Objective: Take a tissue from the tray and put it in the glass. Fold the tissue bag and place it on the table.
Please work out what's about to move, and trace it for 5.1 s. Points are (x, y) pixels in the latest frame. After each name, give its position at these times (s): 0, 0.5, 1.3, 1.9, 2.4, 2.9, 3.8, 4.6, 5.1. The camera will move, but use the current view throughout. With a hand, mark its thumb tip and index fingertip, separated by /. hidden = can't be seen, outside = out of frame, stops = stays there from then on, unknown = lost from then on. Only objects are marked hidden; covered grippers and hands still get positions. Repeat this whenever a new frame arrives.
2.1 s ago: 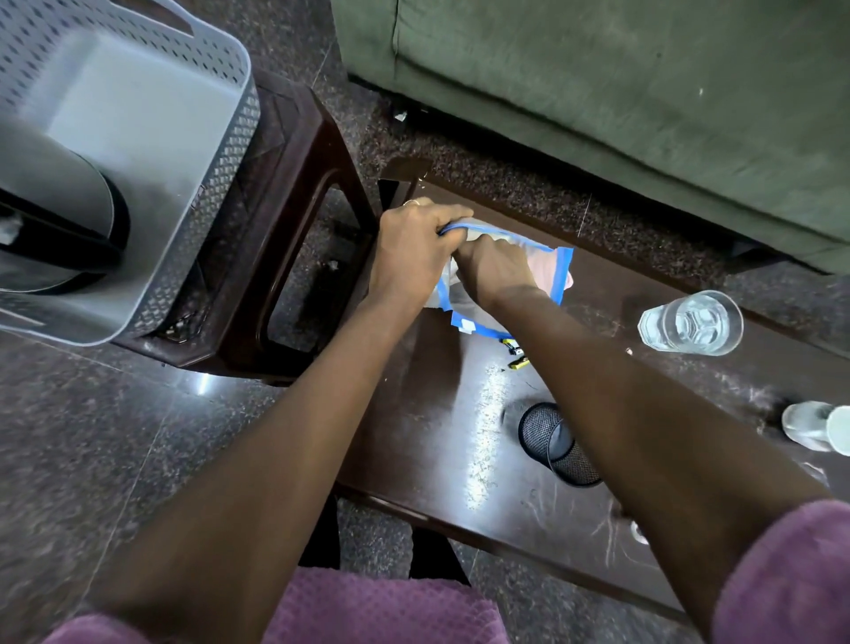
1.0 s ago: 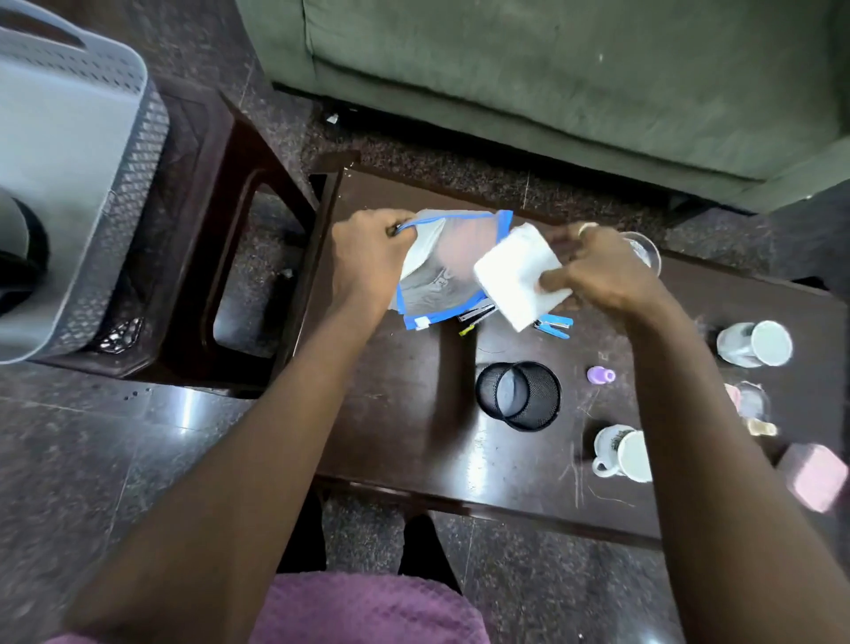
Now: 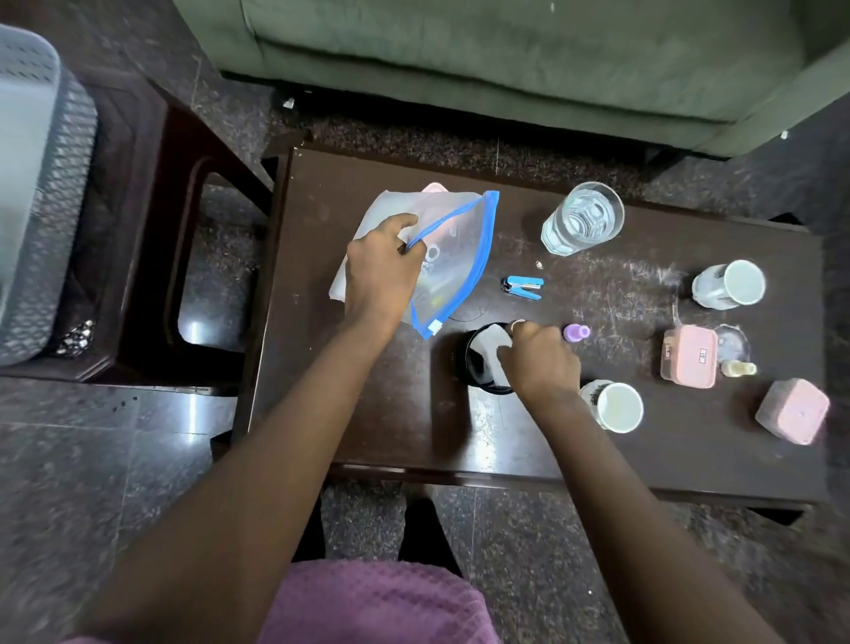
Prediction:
clear zip bag of tissues with blue seal: (428, 260) (421, 259) (382, 237) (371, 211) (347, 224) (347, 215) (346, 227) (358, 261) (342, 265)
left hand: (412, 243)/(414, 213) (407, 243)/(414, 211) (381, 212)/(391, 209) (303, 184)/(276, 139) (311, 186)/(297, 165) (320, 168)/(314, 152) (223, 126)/(235, 140) (294, 260)/(284, 218) (259, 217)/(271, 237)
right hand: (512, 348)/(514, 340) (517, 356)/(517, 350) (462, 197)/(448, 183) (453, 170)/(457, 180) (377, 168)/(373, 134) (347, 161)/(350, 164) (408, 225)/(413, 209) (421, 242)/(426, 209) (412, 224)/(405, 228)

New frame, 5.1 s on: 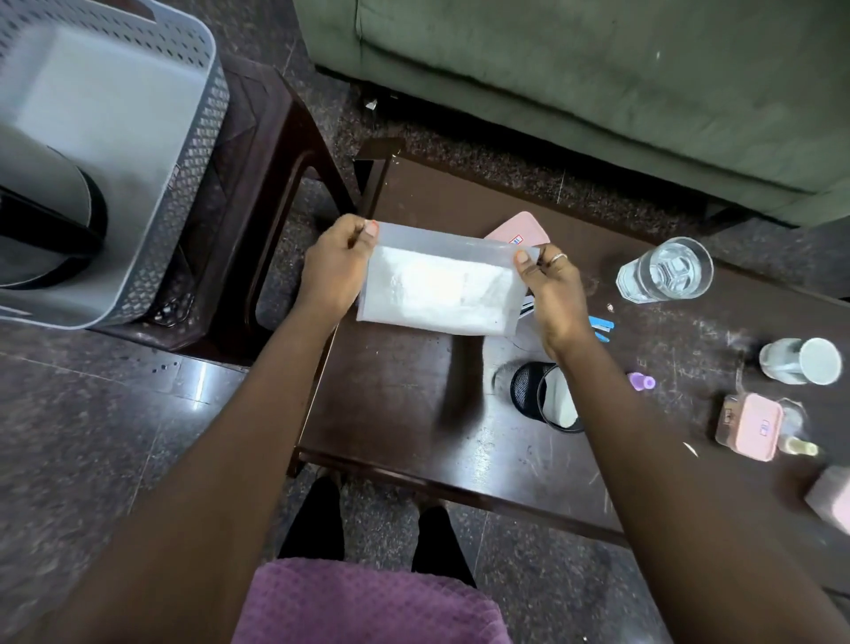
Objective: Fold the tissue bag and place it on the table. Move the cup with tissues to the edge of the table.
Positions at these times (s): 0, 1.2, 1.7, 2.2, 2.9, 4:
clear zip bag of tissues with blue seal: (441, 281) (402, 321) (397, 316) stops
folded white tissue: (559, 397) (559, 397) (564, 384) (684, 367) (739, 297) (741, 284)
black mesh cup: (543, 394) (543, 394) (558, 390) (677, 374) (738, 304) (743, 292)
clear drinking glass: (665, 271) (665, 271) (665, 271) (665, 271) (681, 269) (684, 267)
left hand: (373, 223)/(377, 244) (415, 343)/(402, 299) (524, 344)/(520, 294) (588, 327)/(575, 273) (683, 306)/(677, 229) (682, 302)/(685, 229)
right hand: (515, 254)/(511, 257) (449, 350)/(452, 318) (522, 411)/(571, 354) (641, 388)/(691, 326) (696, 311)/(763, 276) (697, 297)/(760, 262)

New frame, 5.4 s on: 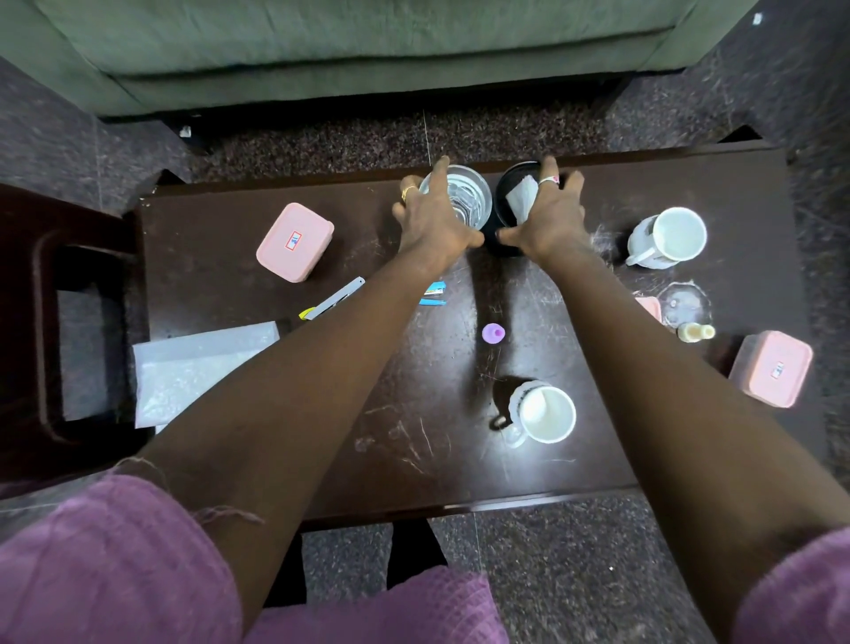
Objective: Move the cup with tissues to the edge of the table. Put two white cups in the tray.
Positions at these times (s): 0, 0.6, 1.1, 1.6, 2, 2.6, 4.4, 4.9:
folded white tissue: (522, 198) (523, 200) (523, 203) (524, 205) (531, 216) stops
black mesh cup: (518, 206) (519, 208) (519, 213) (521, 213) (528, 221) stops
clear drinking glass: (461, 199) (461, 201) (459, 214) (460, 213) (452, 222) stops
white mug: (542, 413) (542, 413) (542, 413) (542, 413) (542, 413) (554, 413) outside outside
white mug: (668, 238) (668, 238) (668, 238) (668, 238) (668, 238) (641, 246) outside outside
left hand: (477, 238)/(441, 158) (478, 238)/(441, 160) (475, 252)/(438, 174) (476, 253)/(438, 171) (500, 266)/(474, 172) (560, 445)/(550, 383) outside unknown
right hand: (495, 232)/(547, 156) (498, 242)/(548, 163) (497, 246)/(547, 170) (497, 246)/(547, 170) (610, 211)/(651, 195) (632, 250)/(671, 212) outside outside

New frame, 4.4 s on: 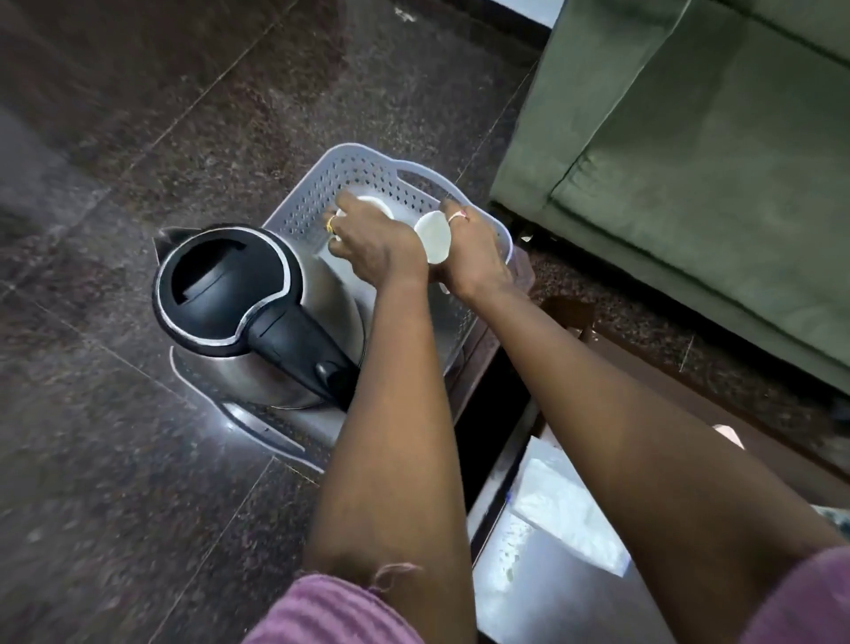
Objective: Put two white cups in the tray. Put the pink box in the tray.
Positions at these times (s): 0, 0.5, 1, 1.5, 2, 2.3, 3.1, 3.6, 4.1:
white mug: (371, 212) (346, 221) (321, 230) stops
white mug: (433, 238) (385, 208) stops
pink lidded box: (728, 434) (728, 434) (728, 434) (728, 434) (728, 434) (718, 451) (600, 289) (511, 184) (426, 261)
pink lidded box: outside outside outside outside outside outside (724, 505) (542, 210) (451, 215)
right hand: (418, 265)/(436, 213) (380, 216)/(389, 175) (438, 210)/(448, 185) (726, 464)/(727, 447) outside outside (670, 516)/(716, 475) (515, 240)/(538, 166) (449, 255)/(431, 186)

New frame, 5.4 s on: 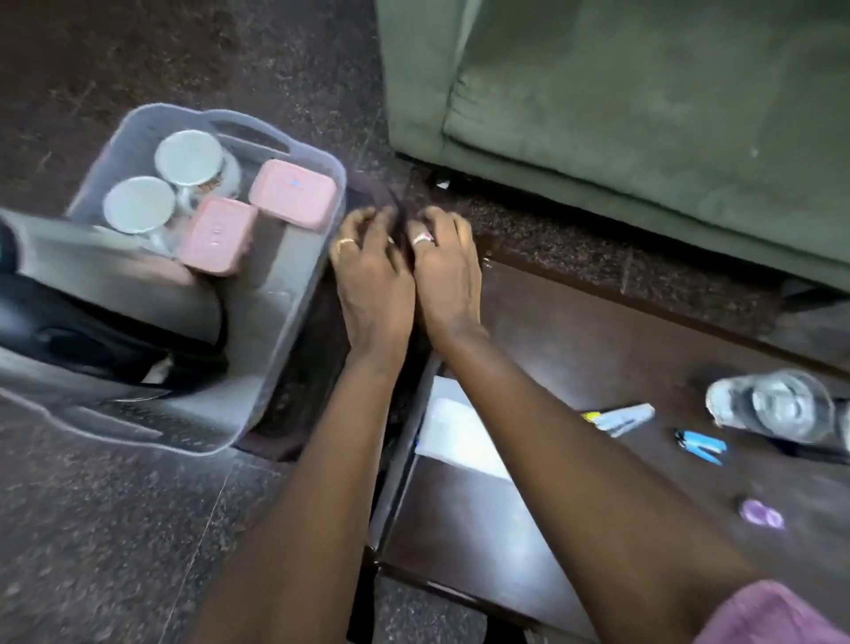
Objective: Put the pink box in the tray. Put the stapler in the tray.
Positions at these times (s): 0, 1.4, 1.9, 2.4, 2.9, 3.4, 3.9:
pink lidded box: hidden outside (783, 521) (425, 261) (267, 251) (276, 259) (276, 259)
left hand: (382, 243)/(383, 208) outside (801, 502)/(804, 480) (380, 256)/(380, 256) (264, 262)/(265, 266) (293, 288)/(278, 276) (601, 418)/(578, 382)
right hand: (413, 240)/(415, 223) outside (751, 547)/(823, 522) (448, 285)/(452, 221) (274, 233)/(275, 202) (325, 248)/(338, 221) (649, 447)/(642, 433)

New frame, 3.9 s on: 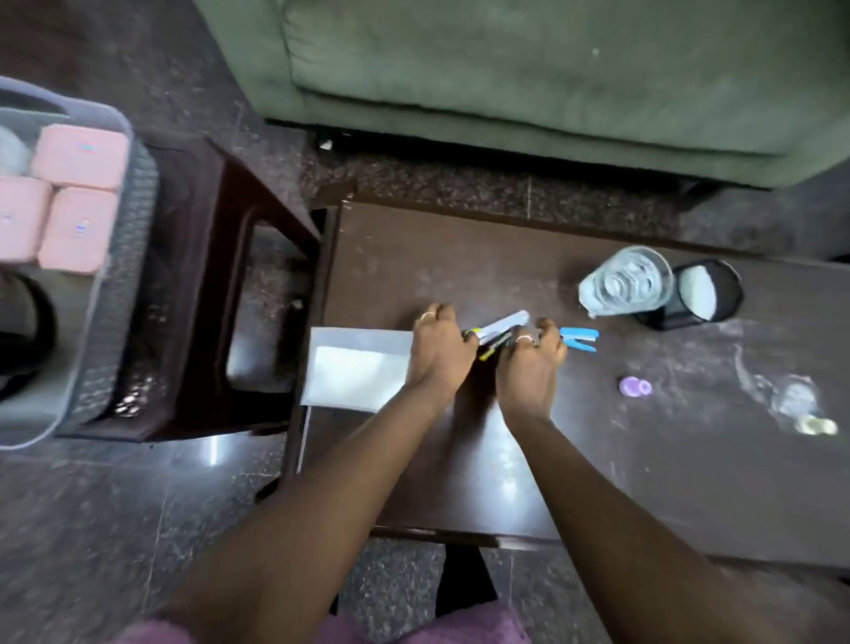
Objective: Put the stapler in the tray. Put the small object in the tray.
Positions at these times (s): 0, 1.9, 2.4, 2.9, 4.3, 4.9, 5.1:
grey stapler with yellow tips: (499, 332) (17, 309) (64, 325) (56, 375) stops
small blue stapler: (578, 339) (66, 301) (76, 325) (78, 341) stops
small purple bottle: (635, 386) (635, 386) (635, 386) (635, 386) (556, 364) (77, 260) (31, 310)
small cream bottle: (815, 426) (815, 426) (815, 426) (815, 426) (598, 375) (166, 269) (49, 288)
left hand: (468, 328)/(447, 301) (46, 328)/(41, 332) (57, 339)/(52, 349) (382, 340)/(389, 314) (571, 372)/(562, 354) (54, 256)/(40, 250) (10, 296)/(17, 301)
right hand: (521, 347)/(518, 337) (62, 311)/(71, 291) (81, 321)/(93, 337) (390, 338)/(397, 321) (599, 377)/(602, 366) (177, 283)/(171, 258) (51, 300)/(63, 281)

